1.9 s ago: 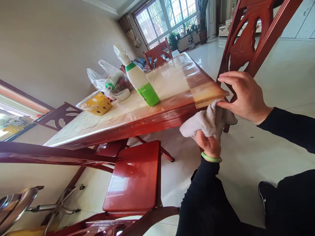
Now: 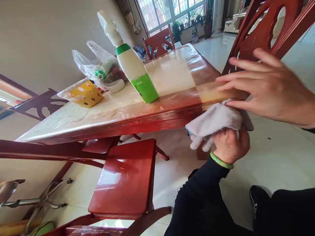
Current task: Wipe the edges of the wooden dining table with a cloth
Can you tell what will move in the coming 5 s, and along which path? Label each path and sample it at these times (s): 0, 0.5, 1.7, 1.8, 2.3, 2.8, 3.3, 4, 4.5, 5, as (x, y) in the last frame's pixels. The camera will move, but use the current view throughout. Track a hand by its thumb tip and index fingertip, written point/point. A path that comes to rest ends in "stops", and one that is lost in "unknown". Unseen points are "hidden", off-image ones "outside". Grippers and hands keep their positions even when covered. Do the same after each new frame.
gray cleaning cloth: (217, 122) (201, 121) (193, 120) (187, 121) (187, 124) (142, 135) (141, 128) (151, 128) (132, 136) (136, 133)
left hand: (237, 128)/(235, 125) (224, 125)/(218, 114) (209, 125)/(202, 115) (199, 125)/(193, 116) (210, 126)/(201, 114) (163, 124)/(153, 118) (163, 123)/(153, 118) (165, 122)/(161, 120) (149, 122)/(149, 118) (146, 121)/(147, 119)
right hand: (222, 97)/(211, 93) (201, 102)/(186, 87) (185, 107)/(169, 95) (176, 110)/(162, 98) (182, 108)/(178, 98) (141, 116)/(136, 114) (139, 116)/(139, 116) (146, 124)/(144, 124) unknown

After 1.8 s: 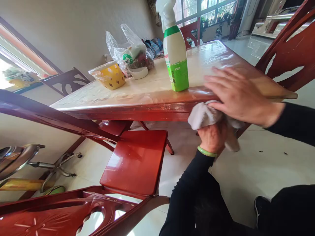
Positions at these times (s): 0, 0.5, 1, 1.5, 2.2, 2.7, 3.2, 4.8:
gray cleaning cloth: (208, 117) (207, 120) (160, 122) (161, 116) (170, 117) (151, 121) (155, 119) (187, 116)
left hand: (220, 122)/(216, 113) (234, 124)/(226, 111) (183, 116)/(173, 108) (183, 114)/(173, 108) (186, 113)/(180, 112) (170, 111)/(169, 107) (168, 109)/(168, 108) (197, 106)/(197, 104)
right hand: (206, 101)/(195, 87) (214, 100)/(211, 89) (168, 103)/(162, 99) (166, 102)/(164, 102) (172, 110)/(169, 111) unknown

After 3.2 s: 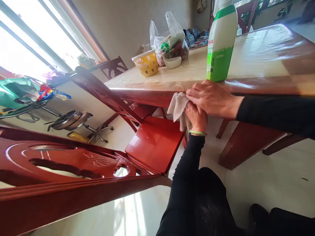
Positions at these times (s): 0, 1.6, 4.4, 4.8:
gray cleaning cloth: (180, 108) (215, 109) (217, 109) (200, 108)
left hand: (196, 100)/(195, 100) (230, 101)/(230, 98) (220, 99)/(224, 102) (212, 101)/(216, 98)

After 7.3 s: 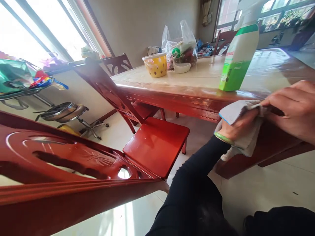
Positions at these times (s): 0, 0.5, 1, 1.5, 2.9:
gray cleaning cloth: (242, 121) (190, 110) (196, 113) (192, 107) (199, 121)
left hand: (256, 111)/(255, 116) (202, 103)/(203, 102) (217, 104)/(219, 103) (204, 104)/(205, 105) (204, 116)/(204, 121)
right hand: (263, 104)/(268, 108) (211, 100)/(210, 98) unknown

